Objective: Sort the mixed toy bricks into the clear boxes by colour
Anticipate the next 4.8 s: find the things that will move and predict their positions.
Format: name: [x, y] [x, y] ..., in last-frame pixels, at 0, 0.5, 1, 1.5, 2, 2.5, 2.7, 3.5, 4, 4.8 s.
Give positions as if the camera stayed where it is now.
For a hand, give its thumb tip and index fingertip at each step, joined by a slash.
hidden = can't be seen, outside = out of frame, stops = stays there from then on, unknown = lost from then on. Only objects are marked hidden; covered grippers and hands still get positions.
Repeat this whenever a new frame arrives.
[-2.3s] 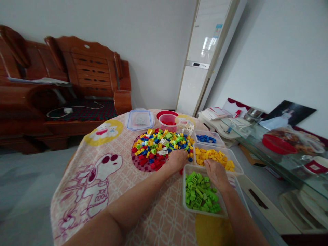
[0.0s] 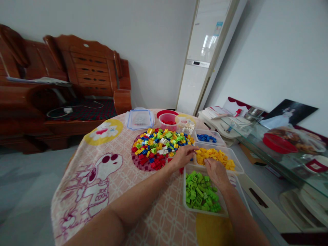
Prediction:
left hand: [193, 154]/[200, 150] [189, 156]/[196, 150] [191, 157]/[194, 157] [194, 155]/[198, 152] [186, 149]/[191, 147] [189, 156]/[190, 158] [190, 156]/[190, 158] [196, 156]/[200, 153] [184, 150]/[188, 148] [190, 151]/[192, 150]

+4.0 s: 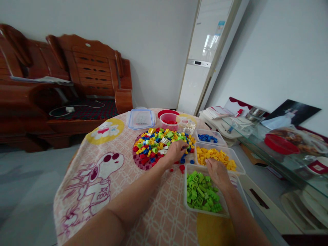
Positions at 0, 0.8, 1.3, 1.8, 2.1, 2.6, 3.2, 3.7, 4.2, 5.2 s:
left hand: [185, 150]/[189, 148] [191, 151]/[193, 150] [197, 157]/[204, 151] [176, 149]/[179, 150] [171, 152]/[173, 153] [173, 153]/[176, 154] [196, 156]/[200, 153] [195, 157]/[202, 154] [194, 157]/[201, 150] [184, 149]/[188, 148]
right hand: [206, 160]/[206, 167] [206, 160]/[206, 167] [207, 161]/[206, 166] [206, 160]/[206, 166] [206, 160]/[206, 167] [206, 160]/[206, 167] [206, 160]/[206, 166] [205, 160]/[200, 158] [207, 160]/[204, 159] [203, 161]/[203, 168]

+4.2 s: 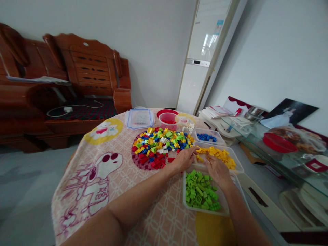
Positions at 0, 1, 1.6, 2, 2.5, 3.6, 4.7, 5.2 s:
left hand: [193, 157]/[200, 149] [182, 148]/[187, 147] [184, 161]/[186, 158] [185, 156]/[187, 155] [193, 145]/[194, 142] [173, 165]/[179, 164] [174, 166]/[179, 166] [174, 166]/[179, 167]
right hand: [205, 159]/[203, 159] [202, 160]/[202, 167] [202, 160]/[202, 166] [202, 160]/[202, 166] [201, 160]/[202, 166] [179, 181]/[180, 165] [195, 166]/[192, 155] [193, 159]/[188, 151]

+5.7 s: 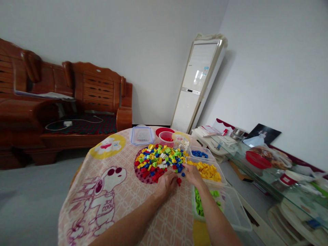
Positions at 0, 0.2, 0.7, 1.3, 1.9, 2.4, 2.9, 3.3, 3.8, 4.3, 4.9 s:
left hand: [173, 179]/[178, 180] [170, 175]/[176, 174] [168, 166]/[173, 164] [167, 162]/[172, 160] [162, 159]/[166, 156] [163, 160]/[168, 158] [158, 154]/[162, 152] [140, 152]/[141, 149] [143, 154]/[146, 152] [147, 154]/[150, 153] [147, 154]/[150, 152]
right hand: [187, 171]/[181, 164] [186, 171]/[183, 163] [176, 167]/[173, 160] [177, 163]/[175, 158] [183, 160]/[179, 162] [178, 159]/[176, 159] [182, 154]/[179, 155] [172, 162]/[173, 165] [190, 156]/[188, 154] [183, 155]/[182, 155] [188, 153]/[187, 151]

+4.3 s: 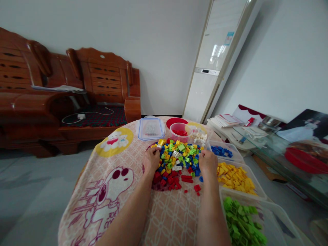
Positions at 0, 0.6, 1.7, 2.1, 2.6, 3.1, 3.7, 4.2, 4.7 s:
right hand: [201, 154]/[199, 153] [208, 152]/[207, 148] [198, 156]/[196, 149] [196, 157]/[195, 151] [198, 157]/[195, 151] [194, 157]/[190, 153] [197, 152]/[191, 148] [196, 159]/[193, 156] [197, 159]/[193, 154]

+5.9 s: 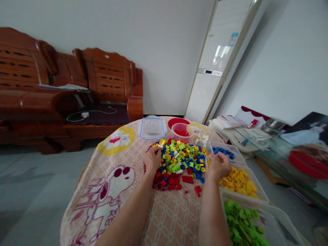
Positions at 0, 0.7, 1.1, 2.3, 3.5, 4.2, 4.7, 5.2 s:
right hand: [216, 155]/[218, 151] [192, 156]/[193, 157] [194, 157]/[191, 157] [194, 156]/[189, 154] [191, 158]/[189, 158] [187, 170]/[185, 169] [189, 164]/[187, 163] [212, 152]/[217, 149]

